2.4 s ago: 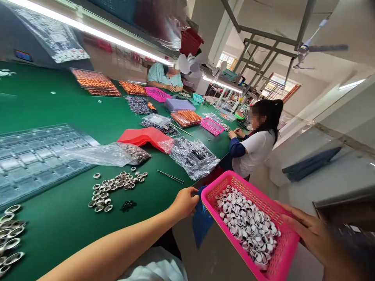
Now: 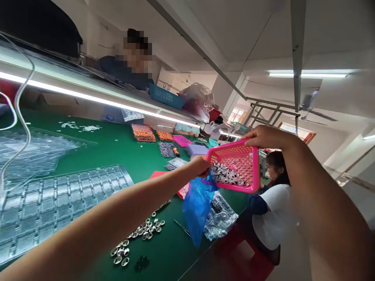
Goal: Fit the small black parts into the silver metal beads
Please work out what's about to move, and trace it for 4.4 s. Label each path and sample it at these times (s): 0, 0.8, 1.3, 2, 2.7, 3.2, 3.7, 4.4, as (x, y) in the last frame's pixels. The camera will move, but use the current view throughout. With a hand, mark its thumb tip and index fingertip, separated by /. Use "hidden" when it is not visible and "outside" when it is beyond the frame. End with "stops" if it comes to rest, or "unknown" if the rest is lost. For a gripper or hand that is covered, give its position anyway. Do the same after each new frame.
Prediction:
pink plastic basket: (233, 166) (210, 159) (207, 160) (200, 166) (199, 166) (209, 168) (210, 179) (207, 177)
blue plastic bag: (198, 205) (188, 198) (186, 199) (182, 202) (183, 201) (183, 203) (182, 211) (181, 212)
pile of small white parts: (227, 175) (202, 168) (199, 166) hidden hidden hidden hidden hidden
left hand: (214, 165)/(212, 168) (201, 160)/(199, 162) (200, 161)/(198, 163) (195, 163)/(194, 164) (196, 162)/(194, 164) (196, 168)/(194, 168) (197, 182)/(206, 170) (198, 184)/(198, 177)
right hand: (246, 145)/(241, 146) (218, 144)/(212, 144) (211, 147)/(207, 147) (204, 153)/(203, 152) (203, 156)/(202, 152) (222, 155)/(218, 150) (219, 165)/(214, 161) (214, 163)/(210, 163)

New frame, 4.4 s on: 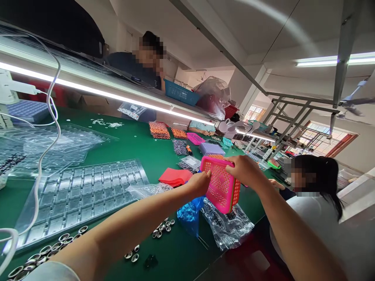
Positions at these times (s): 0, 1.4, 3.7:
pink plastic basket: (220, 183) (225, 186) (173, 157)
blue plastic bag: (190, 214) hidden (194, 204)
right hand: (229, 166)/(225, 165) (235, 170)/(228, 162) (197, 178)/(198, 184)

